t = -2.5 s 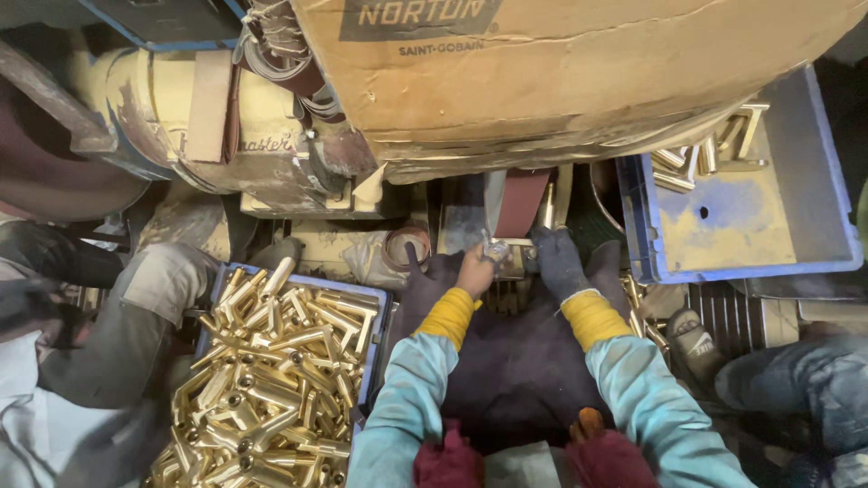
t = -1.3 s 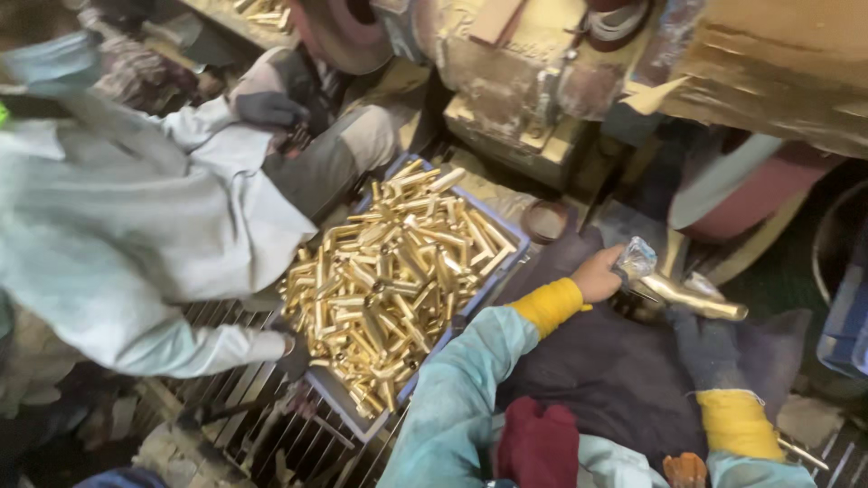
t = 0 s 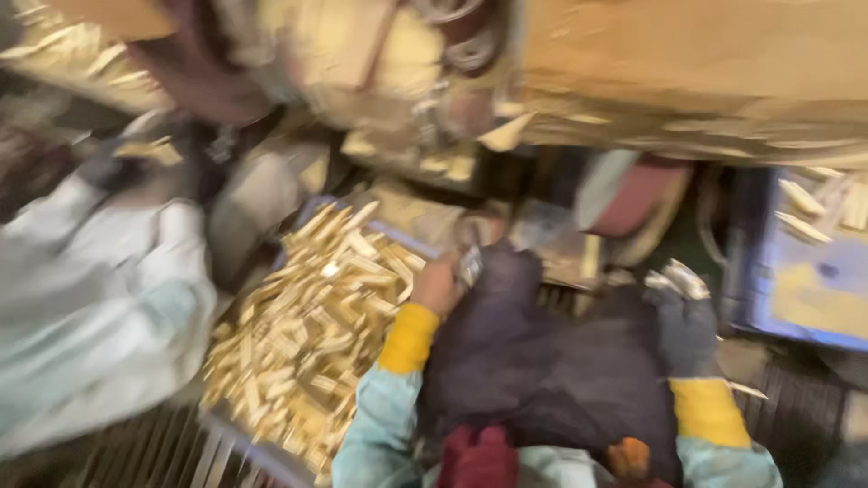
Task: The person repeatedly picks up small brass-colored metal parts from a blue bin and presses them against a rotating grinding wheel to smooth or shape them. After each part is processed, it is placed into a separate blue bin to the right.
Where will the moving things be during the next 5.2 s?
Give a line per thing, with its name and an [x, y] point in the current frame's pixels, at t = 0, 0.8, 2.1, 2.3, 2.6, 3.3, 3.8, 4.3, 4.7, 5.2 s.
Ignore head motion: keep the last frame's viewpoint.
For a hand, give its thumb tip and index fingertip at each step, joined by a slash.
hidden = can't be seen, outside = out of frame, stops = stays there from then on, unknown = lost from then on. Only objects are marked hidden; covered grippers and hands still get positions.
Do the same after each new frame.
L-shaped brass handle: hidden [851, 223] [585, 286] [585, 286] [596, 281] [602, 264] [616, 303] [607, 253] [591, 252] [571, 246]
left hand: [461, 280]/[460, 260] [556, 307]/[567, 292] [578, 252]/[593, 241] [589, 257]/[614, 252] [599, 232]/[612, 240] [595, 238]/[601, 245] [574, 289]/[587, 267] [588, 246]/[592, 245] [575, 244]/[577, 242] [553, 240]/[556, 239]
right hand: [667, 287]/[669, 269] [787, 244]/[794, 238] [590, 302]/[614, 273] [573, 307]/[584, 283] [586, 287]/[592, 272] [583, 281]/[591, 259] [648, 292]/[667, 264] [606, 266]/[626, 242] [590, 262]/[609, 237] [573, 256]/[587, 241]

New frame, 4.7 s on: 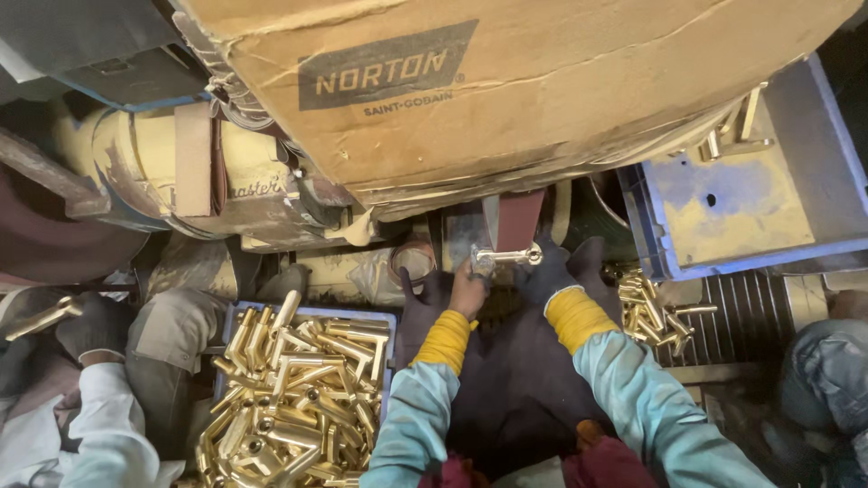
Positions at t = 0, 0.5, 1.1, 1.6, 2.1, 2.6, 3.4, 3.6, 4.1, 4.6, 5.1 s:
L-shaped brass handle: [511, 256] [492, 258] [523, 250] [544, 321] [532, 263] [518, 249] [535, 253] [534, 247] [519, 248] [517, 253] [510, 256]
left hand: [493, 255]/[496, 252] [474, 259]/[476, 257] [506, 245]/[510, 246] [507, 324]/[508, 302] [484, 263]/[487, 255] [480, 247]/[477, 225] [486, 252]/[486, 240] [485, 248]/[489, 242] [482, 247]/[479, 229] [480, 248]/[485, 240] [470, 263]/[474, 247]
right hand: [514, 265]/[522, 236] [498, 265]/[505, 246] [526, 258]/[539, 235] [576, 316]/[550, 292] [548, 269]/[539, 263] [537, 241]/[530, 248] [549, 256]/[540, 255] [552, 252]/[544, 253] [539, 239]/[532, 247] [538, 247]/[535, 255] [533, 249]/[528, 264]

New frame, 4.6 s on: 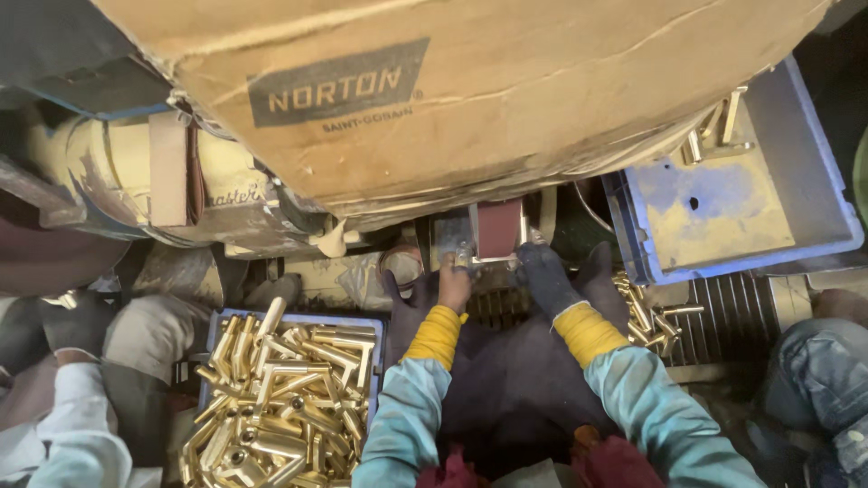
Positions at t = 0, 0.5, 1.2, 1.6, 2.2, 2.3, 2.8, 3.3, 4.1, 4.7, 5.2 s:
L-shaped brass handle: [503, 258] [497, 261] [508, 262] [500, 259] [491, 259] [497, 260] [513, 271] [500, 259] [538, 240] stops
left hand: [466, 252]/[472, 245] [456, 268]/[461, 252] [458, 268]/[456, 257] [454, 261]/[453, 257] [460, 245]/[474, 258] [459, 252]/[468, 253] [466, 272]/[462, 259] [466, 244]/[466, 240] [497, 269]/[499, 258] [501, 258]/[506, 254] [503, 256]/[510, 247]
right hand: [524, 251]/[521, 260] [519, 254]/[514, 269] [522, 257]/[516, 259] [515, 251]/[507, 256] [509, 251]/[509, 244] [521, 256]/[516, 257] [537, 273]/[529, 272] [524, 251]/[519, 263] [533, 251]/[533, 254] [534, 244]/[533, 247] [534, 240]/[534, 248]

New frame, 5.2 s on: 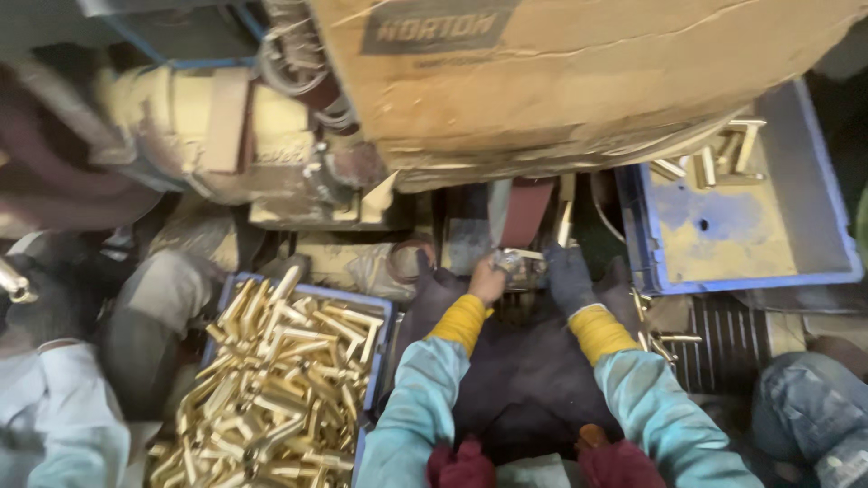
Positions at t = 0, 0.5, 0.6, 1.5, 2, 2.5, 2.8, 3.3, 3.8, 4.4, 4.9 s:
L-shaped brass handle: [551, 245] [511, 305] [488, 314] [224, 329] stops
L-shaped brass handle: [667, 168] [667, 168] [667, 168] [667, 168] [681, 188] [694, 207] [692, 285] [524, 322] [513, 293] [519, 288] [520, 263]
left hand: [517, 254]/[524, 246] [476, 291]/[474, 273] [445, 301]/[439, 282] [267, 336]/[252, 324] [374, 338]/[370, 320] [399, 315]/[396, 302] [467, 306]/[468, 295] [475, 310]/[484, 291] [497, 264]/[501, 249] [501, 258]/[510, 251] [505, 238]/[517, 241]
right hand: [549, 243]/[547, 251] [516, 308]/[516, 283] [513, 311]/[508, 283] [640, 234]/[636, 223] [662, 145]/[665, 142] [679, 215]/[683, 217] [671, 283]/[670, 276] [567, 329]/[564, 306] [537, 300]/[528, 285] [541, 280]/[530, 271] [532, 255]/[518, 252]

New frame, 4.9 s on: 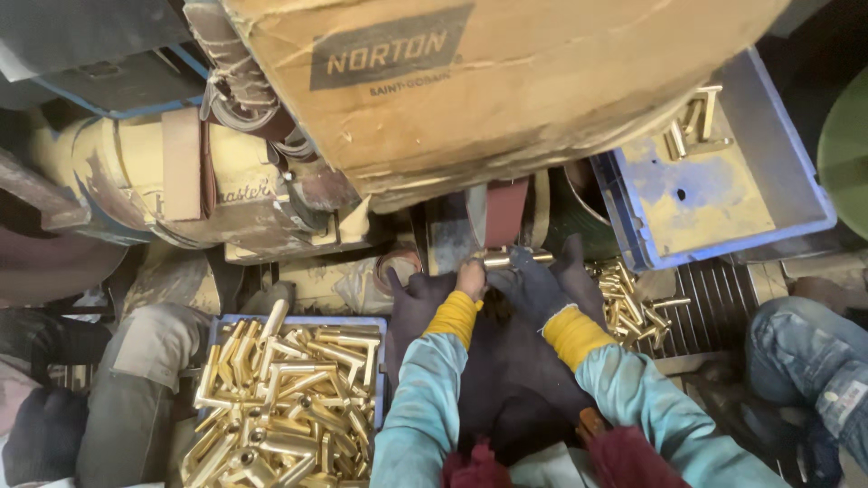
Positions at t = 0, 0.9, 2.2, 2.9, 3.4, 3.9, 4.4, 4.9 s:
L-shaped brass handle: [505, 260] [504, 252] [483, 257] [509, 250] [539, 327] [524, 310] [509, 247] [490, 253]
left hand: [486, 238]/[498, 239] [485, 259]/[489, 257] [465, 261]/[468, 258] [491, 255]/[493, 253] [487, 331]/[485, 309] [475, 308]/[474, 290] [458, 241]/[469, 239] [461, 247]/[465, 239]
right hand: [516, 250]/[501, 250] [508, 264]/[514, 238] [486, 262]/[488, 240] [521, 255]/[527, 237] [560, 288]/[538, 292] [541, 322]/[536, 305] [522, 245]/[515, 248] [512, 236]/[506, 236]

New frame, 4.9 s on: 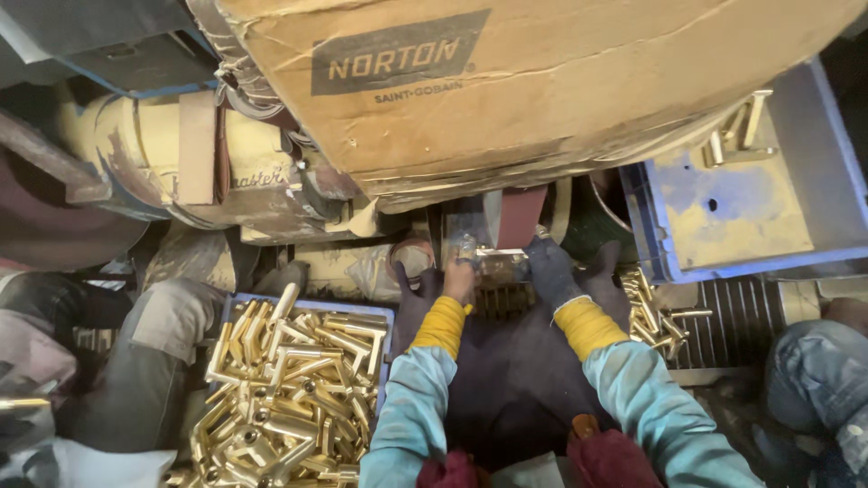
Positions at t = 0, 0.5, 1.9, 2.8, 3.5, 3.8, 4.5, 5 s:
L-shaped brass handle: [506, 252] [514, 248] [515, 254] [504, 253] [512, 251] [508, 254] [533, 274] [526, 250]
left hand: [476, 244]/[481, 235] [481, 249]/[480, 227] [479, 249]/[483, 246] [469, 246]/[473, 235] [469, 257]/[467, 252] [468, 252]/[470, 245] [476, 272]/[479, 261] [486, 244]/[487, 236]
right hand: [530, 237]/[524, 235] [539, 240]/[533, 245] [538, 244]/[532, 256] [527, 239]/[519, 244] [532, 244]/[524, 246] [529, 244]/[522, 252] [547, 280]/[543, 265] [544, 249]/[536, 250]

